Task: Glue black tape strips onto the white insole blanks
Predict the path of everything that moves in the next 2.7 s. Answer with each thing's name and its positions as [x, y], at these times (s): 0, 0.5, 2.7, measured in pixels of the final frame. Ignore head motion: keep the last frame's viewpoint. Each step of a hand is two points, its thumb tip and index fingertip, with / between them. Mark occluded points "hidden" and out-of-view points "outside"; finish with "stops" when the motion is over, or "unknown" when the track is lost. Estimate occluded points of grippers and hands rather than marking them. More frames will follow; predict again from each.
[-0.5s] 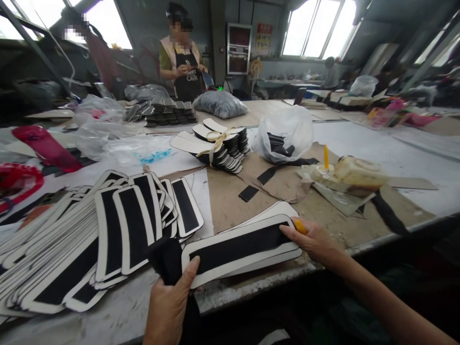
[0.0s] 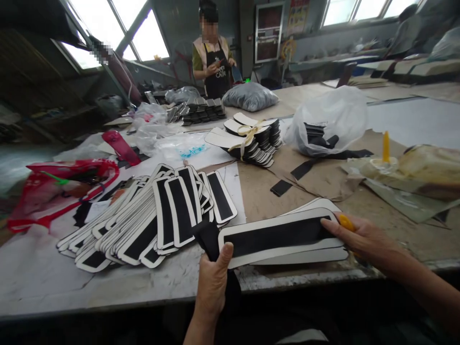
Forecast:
yellow glue brush: [346, 223] [351, 225] [309, 182]
bunch of black tape strips: [209, 243] [210, 238] [189, 248]
white insole with black strip: [279, 237] [278, 235] [259, 218]
left hand: [229, 238]/[227, 233] [233, 237]/[224, 226] [209, 242]/[210, 245]
right hand: [322, 222]/[332, 236] [323, 219]/[329, 231] [295, 183]/[306, 194]

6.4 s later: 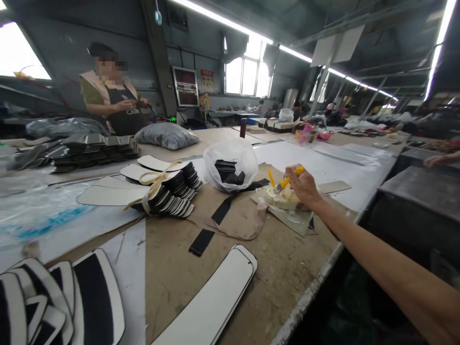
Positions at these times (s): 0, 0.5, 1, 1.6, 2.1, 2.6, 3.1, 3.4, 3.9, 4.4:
yellow glue brush: [289, 179] [276, 190] [308, 195] outside [241, 290] [240, 317] outside [244, 325] outside outside
right hand: [288, 169]/[286, 175] [271, 192]/[271, 192] [308, 187]/[307, 190] [201, 322]/[201, 324] [240, 285]/[241, 277] [237, 323]/[224, 315] outside [239, 332]/[232, 315] outside outside

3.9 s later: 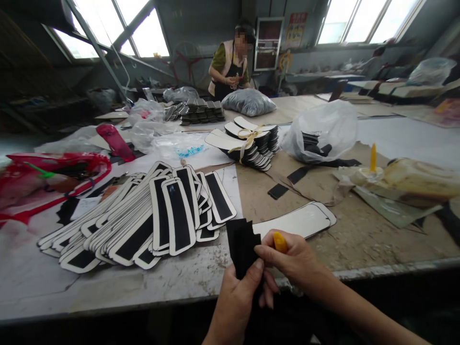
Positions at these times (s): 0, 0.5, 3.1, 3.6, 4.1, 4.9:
yellow glue brush: [280, 243] [319, 266] [334, 214] [333, 208] [343, 208] [343, 254]
bunch of black tape strips: [243, 249] [272, 275] hidden hidden [214, 238] [209, 250]
white insole blank: [289, 223] [289, 223] [283, 222] [299, 210] [269, 235] [279, 247]
black tape strip: hidden [300, 248] [283, 225] [296, 211] [267, 235] [277, 247]
left hand: [262, 257]/[273, 280] [295, 283]/[303, 308] unknown
right hand: [259, 246]/[265, 256] [300, 240]/[302, 248] [307, 217]/[318, 215] [313, 200]/[316, 208] [324, 203]/[329, 216] [317, 225]/[317, 227]

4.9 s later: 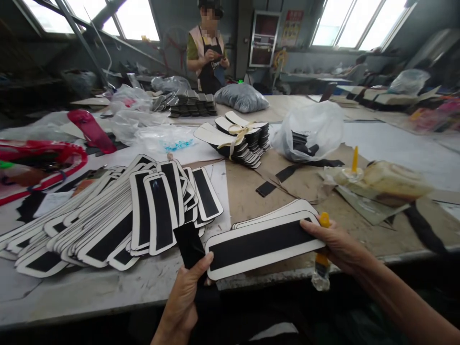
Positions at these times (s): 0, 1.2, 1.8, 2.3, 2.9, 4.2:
yellow glue brush: [323, 251] [263, 195] [253, 166] [347, 201] [276, 224] [339, 230]
bunch of black tape strips: [190, 249] [156, 236] [141, 247] [136, 271] [223, 233] hidden
white insole blank: [264, 244] [231, 210] [167, 206] stops
black tape strip: [262, 244] [230, 210] [167, 207] stops
left hand: [215, 253]/[210, 255] [176, 232]/[174, 234] [165, 232]/[169, 238] [184, 254]/[181, 266] [243, 238]/[232, 233] unknown
right hand: [300, 224]/[301, 225] [241, 177]/[248, 182] [232, 156]/[238, 172] [363, 170]/[332, 192] [274, 213]/[274, 220] [330, 222]/[323, 221]

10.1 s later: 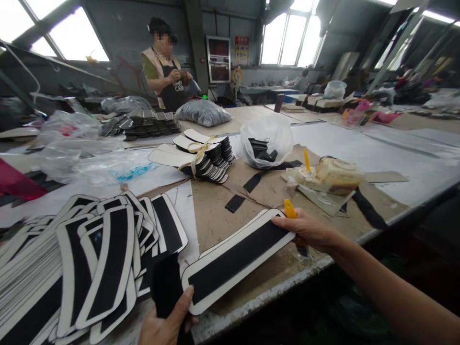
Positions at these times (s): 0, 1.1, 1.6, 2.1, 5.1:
yellow glue brush: [295, 225] [298, 241] [296, 253] [299, 249] [321, 157]
bunch of black tape strips: [167, 287] [167, 295] [157, 301] [159, 291] hidden
white insole blank: [239, 259] [245, 268] [235, 277] [233, 279] hidden
black tape strip: [238, 259] [245, 266] [236, 276] [232, 277] hidden
left hand: [196, 284]/[188, 294] [196, 291]/[195, 283] [187, 290]/[182, 279] [187, 284]/[181, 278] unknown
right hand: [275, 219]/[279, 229] [276, 238]/[278, 242] [274, 242]/[276, 249] [277, 239]/[277, 246] [312, 157]/[312, 158]

